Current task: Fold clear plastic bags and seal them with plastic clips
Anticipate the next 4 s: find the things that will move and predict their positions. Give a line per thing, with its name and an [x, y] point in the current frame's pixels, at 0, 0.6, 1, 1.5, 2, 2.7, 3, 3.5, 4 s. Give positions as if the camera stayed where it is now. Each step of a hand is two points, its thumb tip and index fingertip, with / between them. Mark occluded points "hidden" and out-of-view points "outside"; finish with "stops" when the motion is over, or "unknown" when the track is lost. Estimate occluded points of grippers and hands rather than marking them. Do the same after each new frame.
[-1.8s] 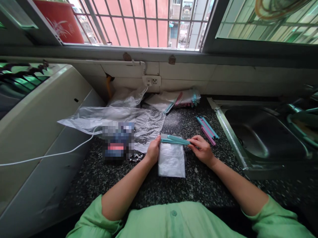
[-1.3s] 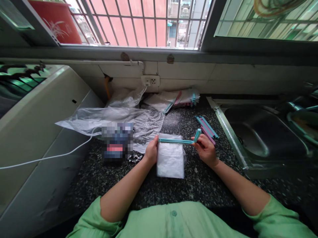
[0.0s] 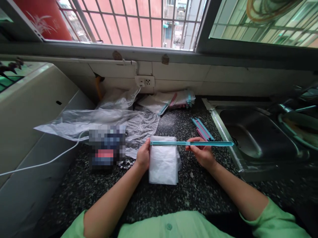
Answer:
folded translucent plastic bag: [163, 161] [164, 162] [167, 161] [171, 166] stops
teal sealing clip: [189, 143] [189, 147] [194, 143] [192, 148] [191, 150] [188, 147] [188, 146] [187, 147] [177, 146]
left hand: [151, 137]/[158, 138] [153, 138]/[158, 141] [165, 147]/[163, 144] [168, 150]/[167, 152] [167, 148]/[168, 148] [165, 146]/[165, 147] [165, 147]/[165, 149] stops
right hand: [191, 145]/[191, 142] [186, 147]/[186, 143] [191, 142]/[190, 141] [186, 147]/[186, 145] [184, 150]/[185, 146] [187, 149]/[185, 145] [188, 150]/[191, 142] [189, 151]/[187, 147] [188, 153]/[185, 150]

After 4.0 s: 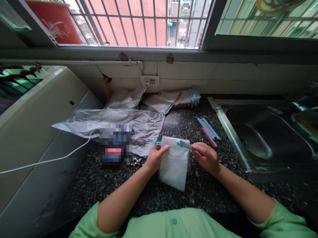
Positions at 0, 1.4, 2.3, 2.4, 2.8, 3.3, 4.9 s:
folded translucent plastic bag: [174, 163] [172, 163] [175, 172] [175, 172] [182, 159] [173, 168] [175, 106]
teal sealing clip: [182, 144] [175, 146] [179, 151] [179, 151] [188, 142] [180, 150] [183, 101]
left hand: [170, 146]/[171, 149] [165, 142]/[165, 146] [172, 146]/[170, 151] [172, 146]/[170, 151] [179, 156]/[175, 161] [176, 150]/[174, 151] unknown
right hand: [193, 151]/[190, 148] [189, 152]/[187, 143] [186, 156]/[188, 158] [186, 156]/[188, 158] [192, 148]/[193, 150] [185, 155]/[186, 153] [185, 111]/[187, 111]

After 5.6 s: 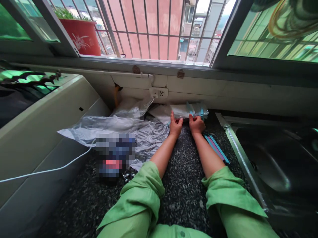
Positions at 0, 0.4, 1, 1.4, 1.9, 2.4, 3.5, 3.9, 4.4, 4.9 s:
small clear plastic bag: hidden hidden hidden hidden [159, 114] [179, 151] [184, 160] [184, 162] [178, 188] [179, 188]
right hand: [191, 115]/[193, 119] [188, 118]/[188, 122] [171, 126]/[172, 127] [152, 117]/[152, 117] [163, 111]/[163, 111] [190, 153]/[190, 154] [195, 168]/[196, 169] [195, 166]/[195, 166] [187, 179]/[185, 176] [185, 178]/[185, 177]

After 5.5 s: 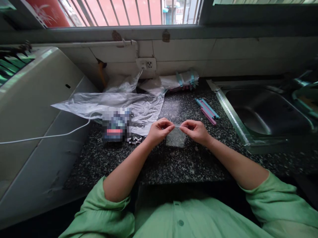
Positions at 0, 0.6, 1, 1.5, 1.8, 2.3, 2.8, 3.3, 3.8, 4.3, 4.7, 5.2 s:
small clear plastic bag: [176, 136] [174, 136] [173, 137] [172, 137] [172, 138] [172, 139] [170, 129] [170, 129] [168, 130] [170, 131] stops
pink sealing clip: [208, 116] [208, 116] [208, 116] [208, 116] [208, 116] [208, 116] [207, 116] [207, 116] [200, 114] [182, 114] [174, 120] [176, 120]
left hand: [176, 126]/[174, 129] [176, 127]/[173, 127] [176, 126]/[173, 128] [178, 129]/[173, 129] [178, 129]/[174, 130] [178, 129]/[174, 130] [173, 125]/[170, 127] [168, 121]/[169, 123] [167, 121]/[169, 123] [170, 122]/[171, 124] [175, 123]/[172, 124] [174, 121]/[171, 122]
right hand: [179, 128]/[180, 130] [180, 127]/[181, 129] [180, 127]/[180, 129] [180, 128]/[181, 131] [180, 129]/[181, 132] [180, 129]/[180, 131] [194, 116]/[196, 116] [209, 121]/[216, 123] [204, 117]/[207, 120] [190, 121]/[191, 121] [184, 124]/[184, 126] [183, 127]/[183, 125]

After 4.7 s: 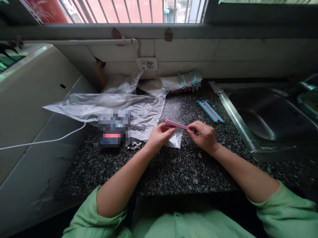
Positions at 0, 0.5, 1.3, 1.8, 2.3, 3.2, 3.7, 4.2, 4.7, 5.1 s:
pink sealing clip: [177, 125] [179, 126] [179, 125] [177, 128] [178, 128] [178, 129] [178, 129] [179, 127] [187, 125] [197, 125]
left hand: [178, 128]/[174, 128] [177, 126]/[173, 127] [172, 132]/[175, 130] [163, 118]/[169, 131] [166, 120]/[171, 131] [165, 121]/[171, 131] [165, 120]/[170, 131] [164, 120]/[168, 129] stops
right hand: [187, 129]/[187, 130] [186, 132]/[186, 129] [189, 131]/[188, 129] [188, 132]/[186, 131] [189, 132]/[186, 130] [190, 132]/[187, 129] [190, 132]/[187, 130] [190, 131]/[188, 128] [195, 128]/[193, 126] [195, 126]/[196, 124]

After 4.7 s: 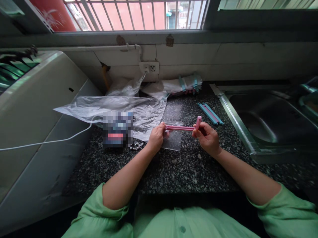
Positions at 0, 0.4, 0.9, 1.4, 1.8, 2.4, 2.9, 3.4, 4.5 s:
small clear plastic bag: [172, 139] [171, 138] [171, 137] [177, 140] [175, 142] [174, 138] [174, 138] [174, 138] [177, 135]
pink sealing clip: [186, 127] [196, 127] [195, 127] [195, 124] [190, 129] [189, 130] [187, 130] [177, 129] [179, 127]
left hand: [164, 121]/[168, 130] [163, 120]/[167, 129] [162, 119]/[166, 128] [178, 131]/[177, 133] [175, 127]/[176, 133] [171, 126]/[167, 131] [171, 126]/[168, 133] [172, 128]/[170, 135] [173, 130]/[174, 129]

